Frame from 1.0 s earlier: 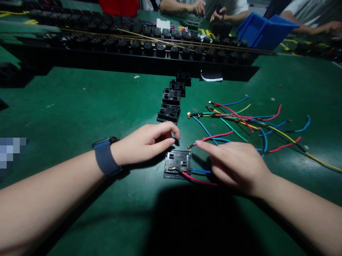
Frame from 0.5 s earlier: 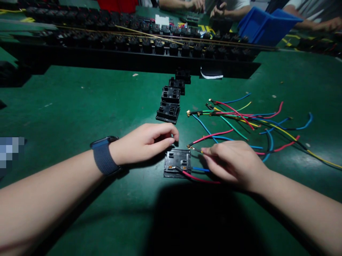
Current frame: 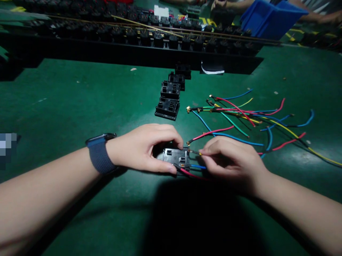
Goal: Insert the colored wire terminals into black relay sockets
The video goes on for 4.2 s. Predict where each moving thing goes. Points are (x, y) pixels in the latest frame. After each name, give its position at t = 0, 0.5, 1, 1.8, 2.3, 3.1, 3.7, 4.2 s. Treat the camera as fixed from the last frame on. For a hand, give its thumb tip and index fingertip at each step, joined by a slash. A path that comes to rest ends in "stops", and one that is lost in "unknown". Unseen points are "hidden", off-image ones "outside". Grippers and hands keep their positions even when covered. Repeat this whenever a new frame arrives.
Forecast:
short yellow wire with terminal: (200, 153) (201, 160) (198, 161) (193, 162) (193, 163) (193, 162) (191, 163) (201, 162)
left hand: (176, 174)/(182, 152) (175, 177)/(183, 154) (173, 179)/(184, 153) (167, 172)/(183, 154) (169, 175)/(184, 155) stops
right hand: (207, 158)/(205, 161) (203, 162)/(203, 166) (202, 168)/(198, 167) (207, 169)/(194, 168) (208, 169)/(195, 168) (207, 170)/(193, 168) (205, 170)/(191, 168) (195, 168)/(207, 177)

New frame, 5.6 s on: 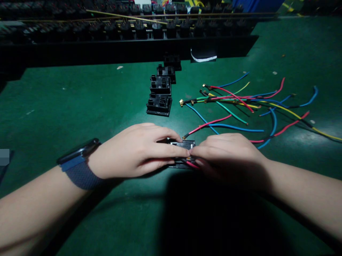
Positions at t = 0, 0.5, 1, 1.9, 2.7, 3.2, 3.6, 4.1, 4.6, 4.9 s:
left hand: (170, 159)/(191, 155) (172, 159)/(190, 156) (171, 159)/(188, 154) (171, 160)/(187, 155) (171, 161)/(188, 155) (171, 160)/(187, 155) (173, 161)/(189, 154) (174, 162)/(187, 156) (176, 164)/(186, 150) (176, 164)/(185, 148)
right hand: (201, 163)/(188, 158) (200, 161)/(194, 161) (199, 163)/(196, 162) (201, 162)/(194, 162) (203, 165)/(200, 167) (200, 165)/(194, 163) (202, 163)/(195, 163) (200, 163)/(194, 162) (201, 158)/(198, 157) (205, 146)/(202, 148)

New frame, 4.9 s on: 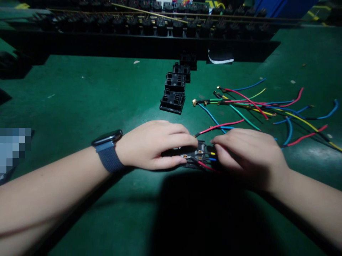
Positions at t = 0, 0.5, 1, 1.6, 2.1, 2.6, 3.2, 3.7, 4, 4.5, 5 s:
black relay socket with red and blue wires: (193, 154) (193, 155) (191, 154) (192, 154) (194, 148) (193, 138) (191, 127) (193, 131) (194, 130) (196, 133) (195, 134)
left hand: (186, 161)/(196, 147) (188, 166)/(197, 146) (187, 168)/(195, 142) (187, 165)/(191, 144) (191, 155)/(197, 141) (186, 151)/(197, 125) (187, 144)/(200, 119) (190, 148)/(204, 120) (190, 144)/(201, 119) (195, 145)/(203, 123) (192, 144)/(203, 124)
right hand: (216, 147)/(212, 149) (216, 144)/(211, 141) (223, 137)/(214, 127) (209, 153)/(207, 150) (204, 161)/(199, 146) (206, 161)/(205, 126) (194, 138)/(193, 132) (195, 145)/(194, 133) (195, 146)/(193, 134) (194, 152)/(195, 136) (199, 152)/(200, 140)

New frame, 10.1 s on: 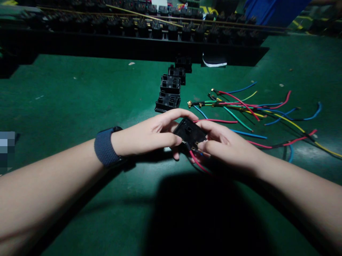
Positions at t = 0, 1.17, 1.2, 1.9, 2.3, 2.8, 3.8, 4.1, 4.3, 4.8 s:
short yellow wire with terminal: hidden hidden hidden hidden hidden hidden hidden hidden (213, 156) (217, 163)
left hand: (187, 146)/(199, 124) (183, 146)/(194, 127) (183, 146)/(194, 126) (183, 146)/(192, 128) (183, 145)/(191, 128) (184, 145)/(194, 127) (183, 143)/(192, 126) (185, 142)/(194, 126) (184, 142)/(192, 127) (180, 142)/(191, 125)
right hand: (196, 149)/(191, 138) (192, 148)/(192, 142) (192, 148)/(192, 142) (192, 147)/(191, 142) (193, 152)/(189, 141) (193, 155)/(190, 141) (194, 153)/(187, 140) (193, 150)/(183, 135) (204, 135)/(187, 117) (198, 128)/(205, 130)

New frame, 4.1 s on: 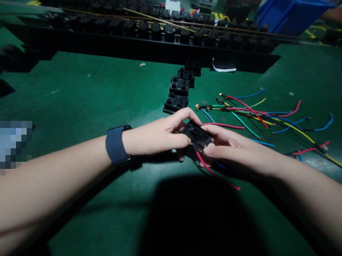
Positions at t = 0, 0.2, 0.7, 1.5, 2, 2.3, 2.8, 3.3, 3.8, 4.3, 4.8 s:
short yellow wire with terminal: hidden (220, 159) (224, 167) (227, 169) (227, 169) (227, 169) (227, 170) (227, 170) (228, 170) hidden hidden
left hand: (193, 143)/(202, 128) (191, 144)/(201, 129) (187, 143)/(200, 127) (187, 144)/(199, 129) (186, 143)/(199, 130) (185, 143)/(200, 129) (187, 143)/(200, 129) (187, 143)/(199, 129) (188, 143)/(200, 130) stops
right hand: (200, 152)/(190, 137) (211, 138)/(195, 119) (206, 131)/(212, 133) (209, 141)/(216, 139) (208, 143)/(218, 136) (208, 142)/(215, 137) (205, 141)/(216, 138) (204, 139)/(215, 139) (204, 139)/(203, 129) (196, 148)/(192, 133) (195, 151)/(193, 135)

